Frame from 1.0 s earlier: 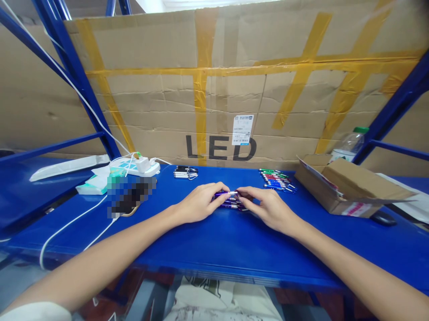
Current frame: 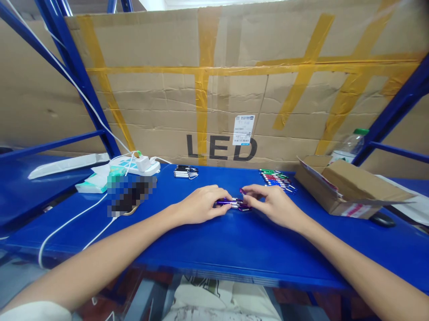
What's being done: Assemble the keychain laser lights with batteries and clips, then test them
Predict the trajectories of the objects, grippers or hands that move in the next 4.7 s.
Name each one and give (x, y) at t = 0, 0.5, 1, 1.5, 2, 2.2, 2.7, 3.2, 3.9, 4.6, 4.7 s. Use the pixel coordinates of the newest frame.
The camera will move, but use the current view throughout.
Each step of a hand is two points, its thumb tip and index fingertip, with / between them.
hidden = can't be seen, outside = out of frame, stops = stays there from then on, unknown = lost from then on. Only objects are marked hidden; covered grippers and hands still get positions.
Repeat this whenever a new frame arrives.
purple end cap with clip: (243, 192) (247, 213) (255, 216) stops
left hand: (231, 206)/(232, 204) (227, 200)/(228, 197) (230, 203)/(230, 201) (231, 206)/(233, 201) (233, 208)/(236, 202) (233, 207)/(236, 202) (235, 202)/(234, 209) (240, 199)/(234, 216) (235, 215)/(232, 209) (234, 218)/(232, 213) (232, 214)/(231, 210)
right hand: (244, 194)/(238, 190) (251, 217)/(257, 221) (251, 212)/(269, 222) (244, 202)/(245, 205) (242, 201)/(243, 207) (240, 203)/(241, 208) (243, 203)/(242, 207) (253, 203)/(242, 204) (254, 217)/(260, 221) (248, 201)/(254, 208) (249, 203)/(252, 210)

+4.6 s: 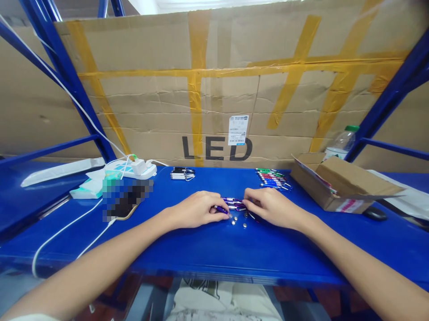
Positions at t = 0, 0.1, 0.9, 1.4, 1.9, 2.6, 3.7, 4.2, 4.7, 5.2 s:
purple laser light body: (221, 210) (218, 207) (216, 221) stops
purple laser light body: hidden hidden (226, 207) (226, 207) (226, 197) (223, 194) (222, 197) (222, 198) (221, 202) (220, 203)
purple end cap with clip: hidden hidden hidden hidden (240, 198) (236, 194) (243, 189) (243, 198) (239, 199) (239, 197)
left hand: (230, 218)/(229, 214) (228, 215)/(228, 210) (222, 203)/(221, 205) (225, 210)/(220, 206) (224, 200)/(223, 195) (225, 197)/(225, 193) (226, 200)/(227, 196) (225, 201)/(226, 198) (225, 206)/(226, 203) (225, 205)/(226, 202)
right hand: (244, 201)/(250, 208) (245, 203)/(248, 209) (240, 205)/(238, 207) (236, 208)/(238, 210) (236, 198)/(240, 200) (239, 199)/(229, 196) (244, 192)/(237, 189) (245, 201)/(240, 200) (242, 201)/(236, 201) (243, 198)/(235, 195)

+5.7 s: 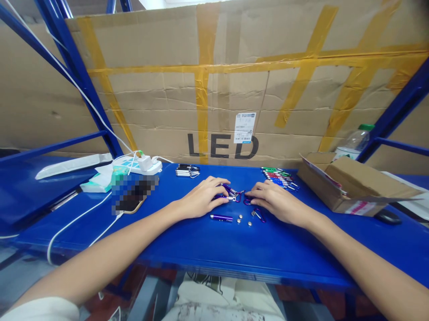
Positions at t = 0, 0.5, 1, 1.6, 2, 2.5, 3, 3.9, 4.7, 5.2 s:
purple laser light body: (225, 197) (223, 196) (228, 192) (229, 191) (226, 194) (224, 200) (221, 200) (223, 208) stops
left hand: (229, 200)/(228, 200) (229, 198)/(230, 197) (233, 197)/(232, 193) (235, 190)/(233, 200) (233, 195)/(232, 198) (233, 203)/(231, 202) (231, 201)/(229, 200) (225, 192)/(227, 192) (224, 194)/(224, 192) (229, 187)/(231, 185)
right hand: (250, 198)/(244, 199) (244, 199)/(234, 197) (242, 194)/(241, 197) (245, 195)/(241, 196) (249, 194)/(254, 202) (249, 200)/(254, 205) (253, 209)/(260, 215) (258, 209)/(266, 214) (249, 187)/(249, 190) (242, 194)/(235, 183)

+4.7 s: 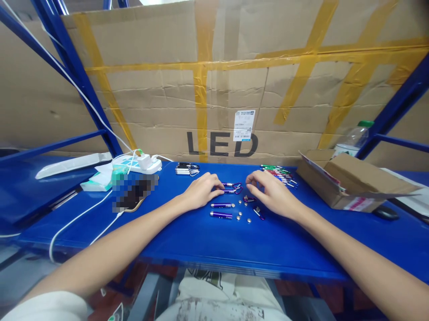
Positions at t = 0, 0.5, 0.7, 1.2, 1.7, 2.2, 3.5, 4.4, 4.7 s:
purple laser light body: (227, 191) (230, 184) (230, 183) (232, 186) (229, 184) (228, 187) (223, 192) (228, 198) (228, 198)
purple end cap with clip: (238, 191) (242, 184) (242, 183) (246, 186) (243, 183) (243, 185) (243, 191) stops
left hand: (224, 192)/(224, 190) (229, 185)/(230, 183) (230, 186)/(231, 183) (232, 189)/(235, 185) (230, 184)/(230, 183) (234, 190)/(234, 188) (225, 187)/(227, 184) (224, 183)/(224, 182) (229, 183)/(230, 180)
right hand: (248, 184)/(248, 187) (242, 191)/(234, 181) (242, 189)/(237, 184) (245, 184)/(239, 184) (247, 190)/(233, 175) (247, 191)/(238, 186) (247, 186)/(240, 184) (243, 185)/(233, 182) (240, 188)/(233, 180)

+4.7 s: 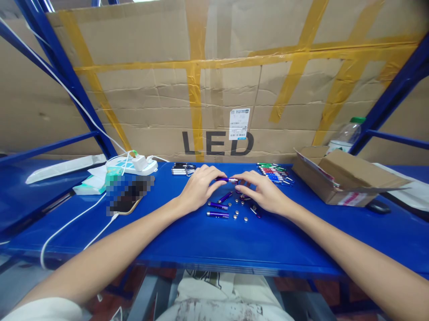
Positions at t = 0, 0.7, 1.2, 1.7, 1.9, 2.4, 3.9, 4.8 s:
purple laser light body: (225, 179) (224, 180) (224, 180) (225, 184) (225, 184) (226, 183) (218, 182) (218, 187)
left hand: (226, 182)/(227, 179) (228, 183)/(227, 178) (227, 185)/(231, 177) (228, 189)/(233, 181) (229, 190)/(234, 182) (228, 189)/(233, 180) (221, 184)/(222, 181) (222, 188)/(222, 185)
right hand: (236, 187)/(229, 179) (235, 188)/(234, 187) (238, 183)/(230, 182) (238, 186)/(236, 191) (238, 185)/(236, 191) (238, 182)/(232, 185) (243, 181)/(240, 182) (244, 176)/(239, 179)

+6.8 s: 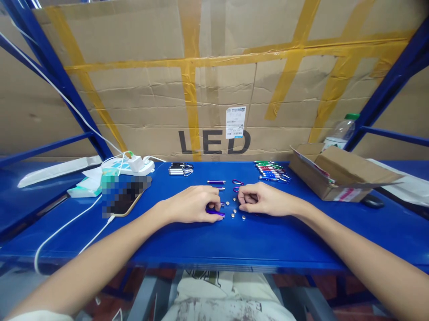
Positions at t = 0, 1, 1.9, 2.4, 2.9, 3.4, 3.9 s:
purple laser light body: (215, 213) (218, 196) (219, 189) (220, 190) stops
left hand: (222, 217)/(216, 213) (227, 200)/(225, 197) (226, 191)/(227, 189) (227, 191)/(229, 187) (229, 194)/(229, 189) (231, 198)/(231, 193) (232, 199)/(232, 193)
right hand: (239, 209)/(246, 208) (239, 211)/(244, 216) (241, 183)/(240, 185) (242, 182)/(238, 179) (241, 183)/(238, 181) (240, 189)/(236, 186) (239, 192)/(233, 190)

